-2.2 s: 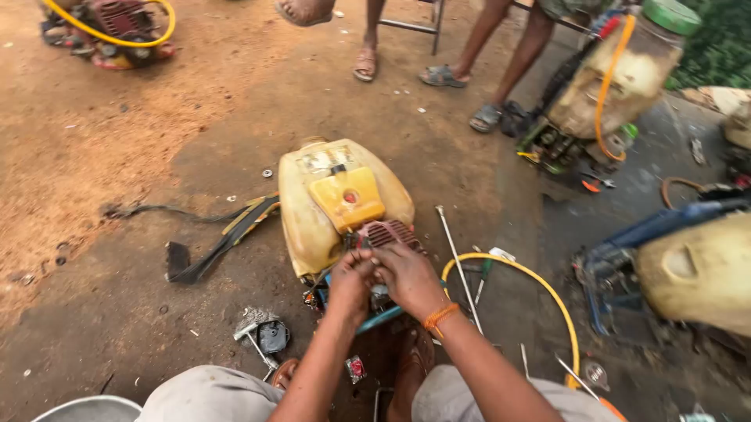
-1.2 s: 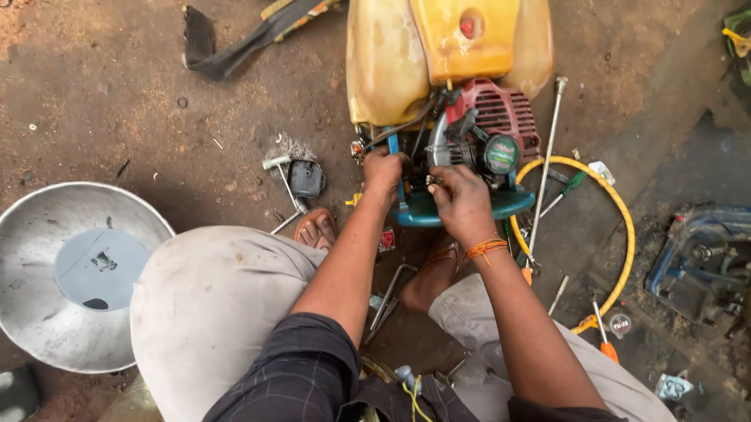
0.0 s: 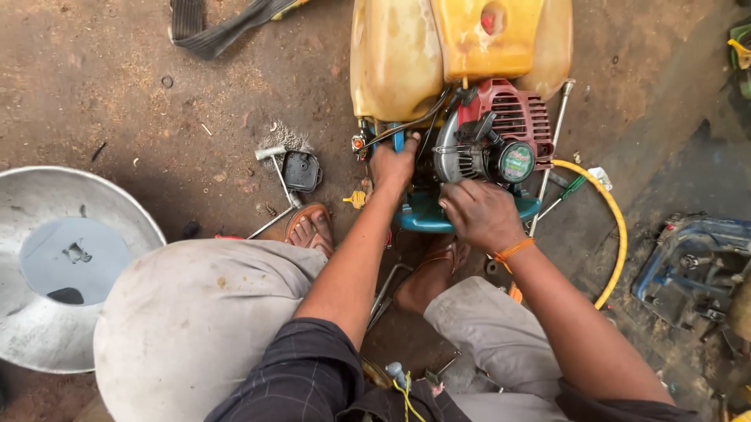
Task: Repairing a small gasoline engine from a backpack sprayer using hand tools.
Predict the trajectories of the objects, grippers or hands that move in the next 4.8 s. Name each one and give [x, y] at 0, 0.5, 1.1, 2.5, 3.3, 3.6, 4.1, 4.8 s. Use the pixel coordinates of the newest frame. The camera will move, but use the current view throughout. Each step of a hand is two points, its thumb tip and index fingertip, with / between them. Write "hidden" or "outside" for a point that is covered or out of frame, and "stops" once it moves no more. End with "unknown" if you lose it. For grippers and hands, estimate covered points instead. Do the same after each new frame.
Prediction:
left hand: [416, 135]/[406, 155] [407, 131]/[393, 152] [413, 146]/[391, 159] [414, 153]/[401, 157] [405, 158]/[394, 157] [403, 156]/[394, 156] [405, 161]/[393, 164] [407, 149]/[408, 168]
right hand: [442, 203]/[446, 192] [445, 200]/[449, 190] [446, 198]/[451, 189] [448, 186]/[453, 177] [452, 192]/[457, 185] [450, 193]/[455, 185] [430, 181]/[421, 165] [416, 150]/[408, 151]

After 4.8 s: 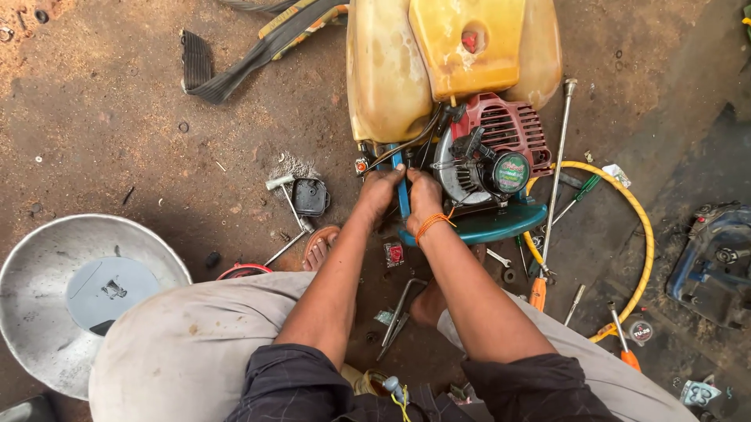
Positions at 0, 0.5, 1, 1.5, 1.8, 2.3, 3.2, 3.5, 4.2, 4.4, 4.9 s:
green-handled screwdriver: [576, 199] [576, 199] [576, 199] [576, 199] [576, 199] [576, 199] [576, 199] [576, 199] [576, 193] [576, 192] [652, 227]
left hand: [402, 167]/[406, 185] [403, 164]/[407, 185] [402, 165]/[402, 177] [404, 163]/[400, 177] [396, 179]/[405, 177] [392, 164]/[395, 163] [396, 145]/[400, 148] [392, 149]/[400, 147] [351, 173]/[357, 175] [383, 168]/[386, 166] [390, 163]/[397, 161]
right hand: [411, 168]/[404, 169] [408, 167]/[401, 166] [408, 168]/[402, 168] [474, 250]/[470, 216] [508, 255]/[506, 219] [495, 261]/[494, 225] [712, 285]/[712, 259] [534, 299]/[532, 292] [556, 198]/[575, 190] [575, 202]/[595, 188] [649, 228]/[674, 194]

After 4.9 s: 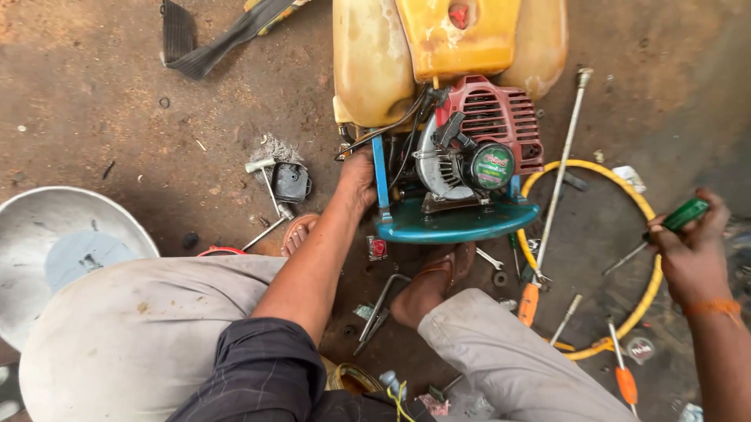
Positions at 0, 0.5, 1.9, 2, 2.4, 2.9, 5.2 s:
green-handled screwdriver: [657, 232] [583, 317] outside outside [537, 340] [494, 355] hidden
left hand: [381, 145]/[389, 143] [430, 196]/[414, 168] outside/[522, 395] [517, 396]/[525, 351] [495, 301]/[497, 292] [427, 202]/[419, 206] [427, 149]/[412, 169]
right hand: [656, 232]/[688, 197] [584, 331]/[585, 285] [655, 389]/[622, 361] [639, 359]/[604, 339] [544, 329]/[553, 287] [489, 332]/[504, 312] unknown

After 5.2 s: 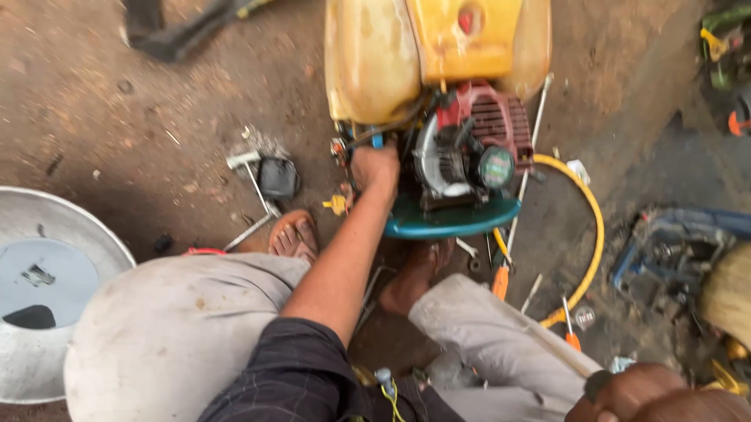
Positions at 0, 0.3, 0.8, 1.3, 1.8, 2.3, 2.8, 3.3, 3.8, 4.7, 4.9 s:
green-handled screwdriver: hidden [487, 191] [410, 137] [409, 139] [413, 132] [414, 132] [415, 132] [416, 131] [409, 132] [411, 125] [398, 132]

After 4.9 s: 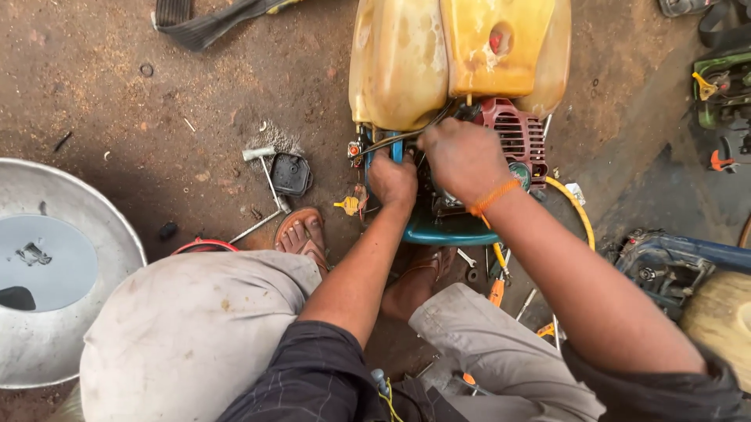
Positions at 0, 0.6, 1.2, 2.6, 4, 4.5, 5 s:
right hand: [430, 147]/[431, 138] [428, 147]/[442, 142] [425, 180]/[430, 172] [430, 162]/[433, 153] [427, 150]/[434, 148] [429, 171]/[437, 169] [436, 146]/[441, 154]

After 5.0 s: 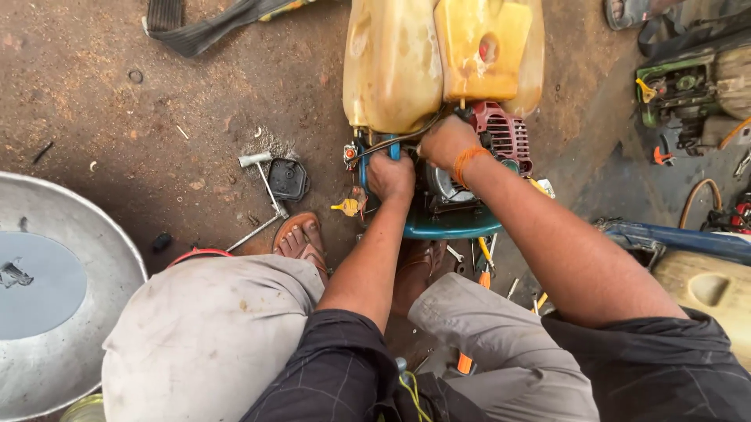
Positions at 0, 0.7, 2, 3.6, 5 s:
green-handled screwdriver: hidden hidden [419, 162] [554, 237] [561, 295]
left hand: [403, 153]/[398, 160] [405, 151]/[401, 159] [399, 162]/[393, 161] [191, 278]/[154, 265] [228, 256]/[214, 248]
right hand: [428, 144]/[432, 151] [423, 166]/[429, 161] [424, 170]/[432, 163] [556, 264]/[557, 254] [557, 302]/[570, 288]

